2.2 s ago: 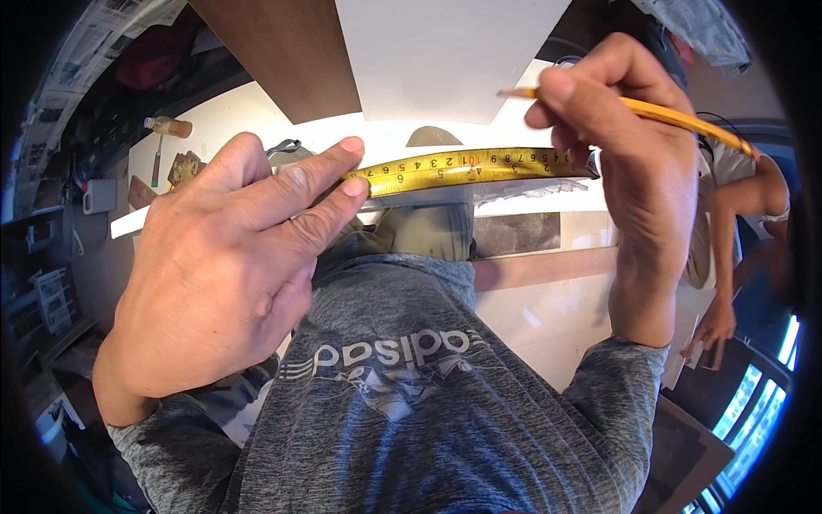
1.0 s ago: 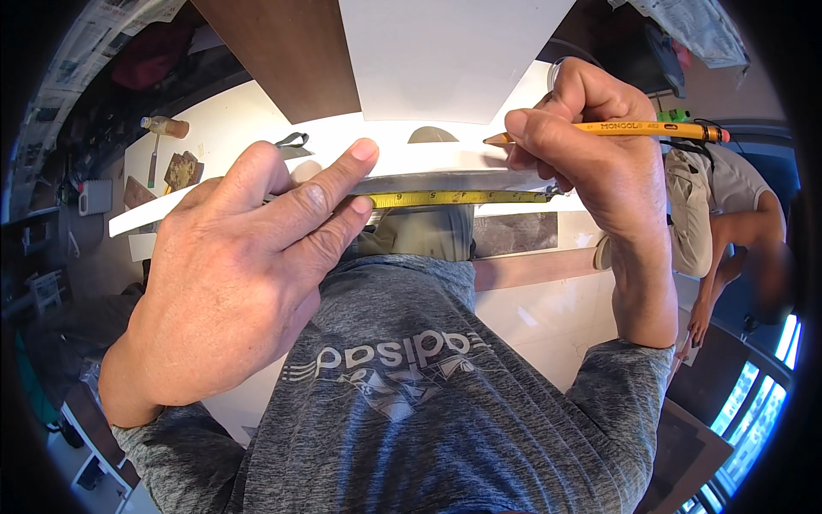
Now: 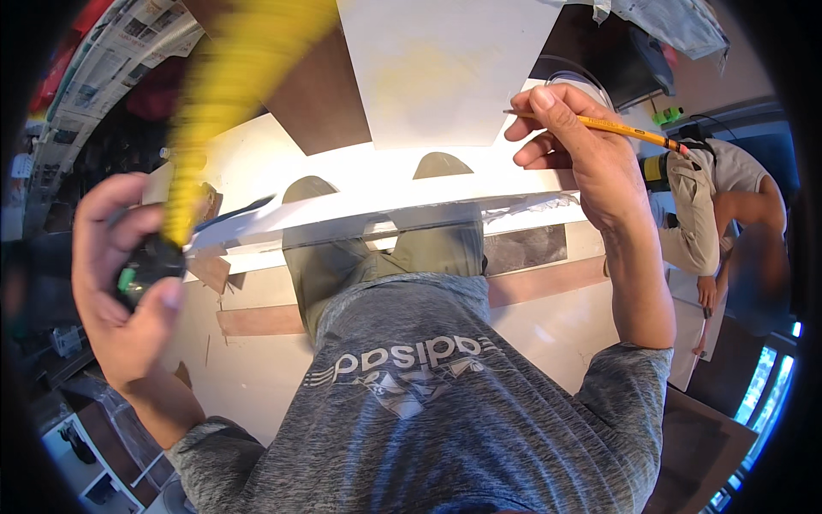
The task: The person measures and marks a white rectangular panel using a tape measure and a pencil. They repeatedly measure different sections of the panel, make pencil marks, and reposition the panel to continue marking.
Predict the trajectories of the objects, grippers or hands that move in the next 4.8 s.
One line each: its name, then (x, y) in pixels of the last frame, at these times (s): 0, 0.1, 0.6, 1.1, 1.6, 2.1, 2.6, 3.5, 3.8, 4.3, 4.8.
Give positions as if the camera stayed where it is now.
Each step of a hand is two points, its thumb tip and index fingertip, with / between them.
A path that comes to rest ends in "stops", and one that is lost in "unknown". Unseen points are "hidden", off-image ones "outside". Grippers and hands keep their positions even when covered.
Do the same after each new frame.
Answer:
white rectangular panel: (392, 208) (392, 208) (363, 251) (362, 170) (365, 176) (366, 180) (358, 183) stops
tape measure with yellow blade: (154, 263) (124, 274) (189, 253) (210, 190) (256, 196) (259, 200) (258, 204) stops
yellow pencil: (604, 126) (610, 143) (569, 265) (526, 211) (497, 205) (495, 138) (477, 153) (478, 158) (477, 160) (477, 163) (477, 172)
left hand: (180, 288)/(141, 168) (146, 282)/(98, 169) (216, 286)/(202, 250) (235, 219)/(221, 199) (271, 221)/(265, 207) (269, 223)/(267, 205) (268, 228)/(270, 208) (270, 231)/(271, 208) stops
right hand: (536, 87)/(515, 108) (540, 100)/(519, 119) (511, 253)/(512, 209) (504, 183)/(499, 159) (466, 188)/(463, 169) (441, 149)/(451, 147) (437, 170)/(459, 173) (436, 175)/(457, 177) (438, 176)/(458, 180) (439, 179)/(459, 184) (437, 187)/(455, 192)

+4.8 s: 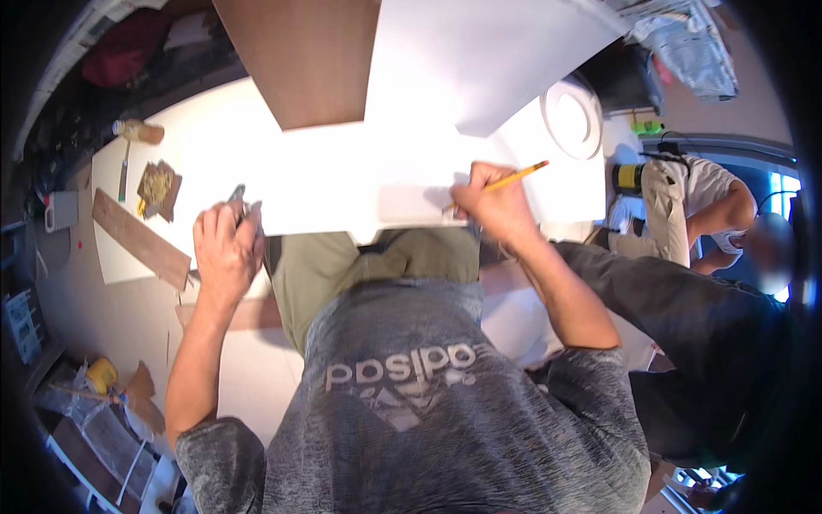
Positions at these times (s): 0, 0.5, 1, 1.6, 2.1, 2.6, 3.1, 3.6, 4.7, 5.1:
white rectangular panel: (357, 177) (354, 173) (360, 178) (434, 236) (382, 259) (372, 328) (372, 328) (372, 328) (307, 297) (335, 306)
tape measure with yellow blade: (238, 206) (245, 200) (248, 151) (259, 155) (278, 161) (186, 186) (254, 93) (244, 117) (199, 341) (304, 301)
yellow pencil: (500, 184) (503, 185) (480, 188) (624, 199) (565, 115) (371, 36) (377, 87) (358, 95) (340, 130) (334, 137)
left hand: (255, 233)/(257, 209) (263, 225)/(260, 215) (263, 174)/(257, 169) (288, 238)/(258, 221) (295, 227)/(269, 210) (223, 195)/(218, 107) (247, 151)/outside (259, 158)/outside (150, 313)/(167, 296) (221, 266)/(260, 246)
right hand: (453, 193)/(474, 202) (460, 173)/(459, 187) (471, 166)/(462, 146) (592, 188)/(594, 157) (419, 40)/(383, 6) (277, 24)/(276, 42) (251, 107)/(270, 99) (268, 108)/(272, 87) (293, 196)/(273, 148) (288, 202)/(284, 171)

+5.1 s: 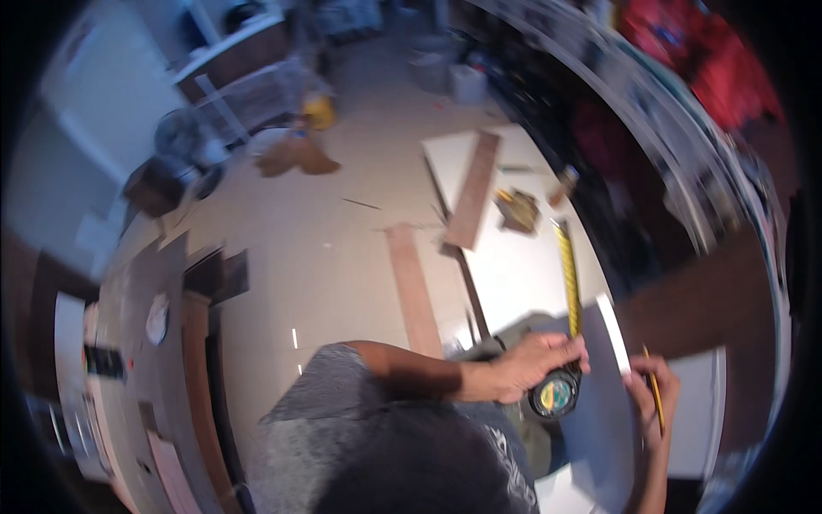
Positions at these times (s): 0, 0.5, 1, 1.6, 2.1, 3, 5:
white rectangular panel: (604, 418) (593, 378) stops
tape measure with yellow blade: (555, 392) (558, 448) (590, 467) (582, 471) (583, 471) (562, 403) (590, 274)
yellow pencil: (655, 389) (658, 394) (663, 400) (654, 403) (657, 399) (670, 387) (672, 396)
left hand: (582, 339)/(583, 358) (589, 390)/(586, 413) (612, 407)/(608, 425) (610, 403)/(603, 438) (603, 407)/(607, 428) (568, 344)/(583, 353) (592, 277)/(552, 266)
right hand: (623, 376)/(631, 368) (645, 358)/(637, 353) (666, 360)/(651, 354) (640, 376)/(644, 368) (650, 374)/(650, 366) (665, 360)/(658, 353) (669, 360)/(663, 350)

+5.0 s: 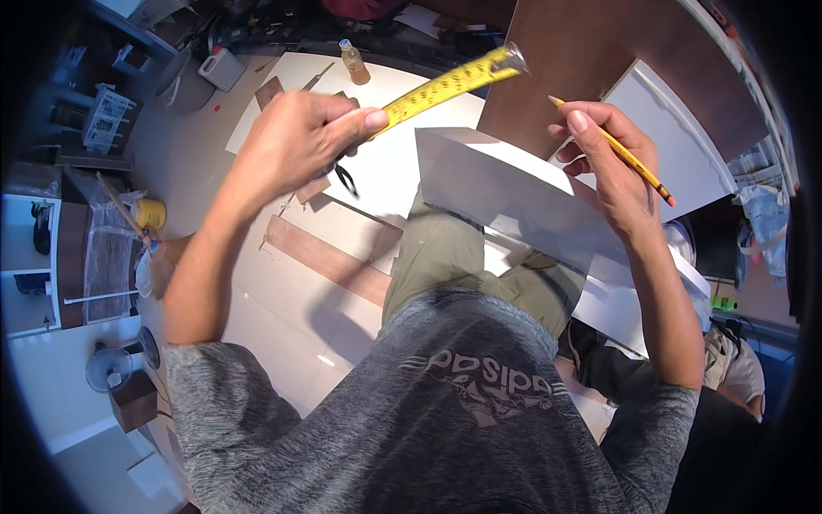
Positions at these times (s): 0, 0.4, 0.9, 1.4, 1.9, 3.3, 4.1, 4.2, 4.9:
white rectangular panel: (539, 206) (539, 206) (539, 206) (468, 199) (476, 197) (527, 210) stops
tape measure with yellow blade: (392, 116) (424, 133) (422, 135) (403, 150) (413, 144) (407, 155) (404, 155) (403, 158) (346, 196)
yellow pencil: (616, 146) (572, 179) (569, 168) (557, 208) (561, 196) (607, 198) (601, 199) (601, 194) (617, 178)
left hand: (389, 118)/(352, 147) (398, 135)/(354, 119) (402, 132)/(373, 131) (389, 118)/(372, 137) (375, 122)/(368, 132) (388, 134)/(384, 137) (386, 134)/(385, 137) (380, 135)/(377, 139) (382, 187)/(375, 115)
right hand: (572, 113)/(558, 109) (514, 192)/(516, 132) (522, 179)/(514, 130) (510, 219)/(507, 184) (522, 208)/(520, 184) (543, 196)/(558, 196) (539, 196)/(553, 196) (539, 188)/(554, 190) (561, 156)/(562, 144)

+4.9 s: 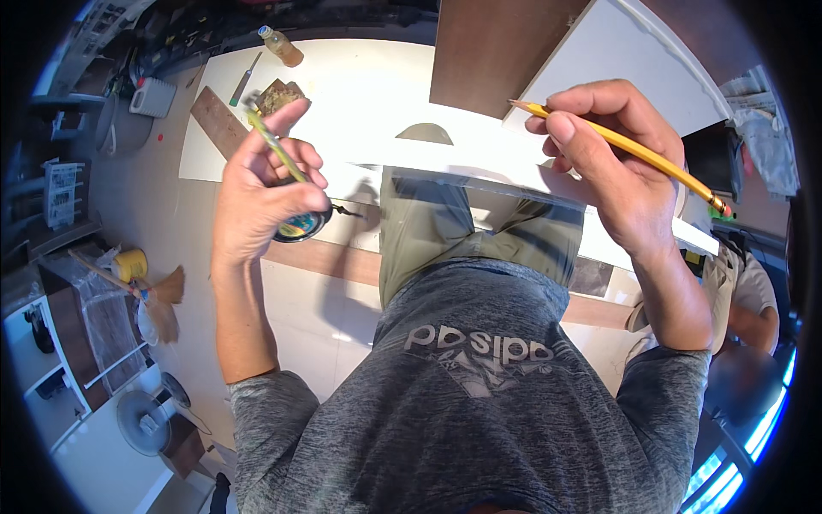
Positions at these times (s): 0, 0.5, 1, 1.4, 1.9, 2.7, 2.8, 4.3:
white rectangular panel: (514, 182) (488, 224) (478, 254) (478, 255) (480, 255) (480, 256) (480, 256) (490, 250)
tape measure with yellow blade: (301, 218) (332, 220) (338, 277) (337, 282) (338, 284) (339, 288) (339, 288) hidden
yellow pencil: (627, 145) (612, 216) (573, 277) (570, 286) (569, 288) (567, 288) (567, 288) hidden
left hand: (336, 201)/(307, 110) (386, 244)/(371, 195) (379, 274)/(365, 242) (380, 278)/(366, 248) (378, 280)/(367, 251) (381, 284)/(367, 252) (381, 285)/(367, 251) (367, 278)/(358, 249)
right hand: (552, 123)/(548, 104) (546, 204)/(550, 187) (499, 283)/(532, 290) (495, 292)/(529, 302) (493, 295)/(529, 303) (494, 291)/(525, 302) (492, 291)/(526, 302) (641, 244)/(631, 255)

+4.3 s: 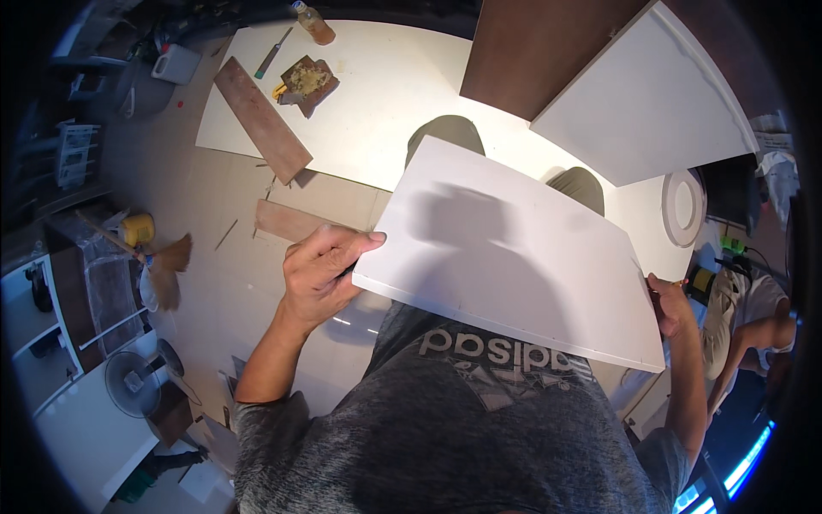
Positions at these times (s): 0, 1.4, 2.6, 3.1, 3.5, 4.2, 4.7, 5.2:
white rectangular panel: (507, 251) (508, 206) (513, 203) (520, 202) (645, 155) (578, 103) (586, 103) (592, 105)
tape measure with yellow blade: hidden (354, 250) (397, 160) (390, 162) stops
yellow pencil: hidden (645, 297) (636, 351) (566, 326) (686, 348) (689, 149) (690, 153) (693, 218)
left hand: (384, 266)/(380, 235) (353, 235)/(365, 224) (391, 137)/(373, 119) (538, 142)/(506, 123) (596, 40)/(529, 30) (469, 96)/(461, 120) (473, 103)/(468, 119) (349, 165)/(318, 156)
right hand: (655, 264)/(644, 273) (653, 271)/(641, 256) (644, 332)/(635, 326) (581, 297)/(575, 304) (697, 310)/(692, 299) (684, 118)/(686, 108) (688, 117)/(689, 115) (698, 189)/(697, 181)

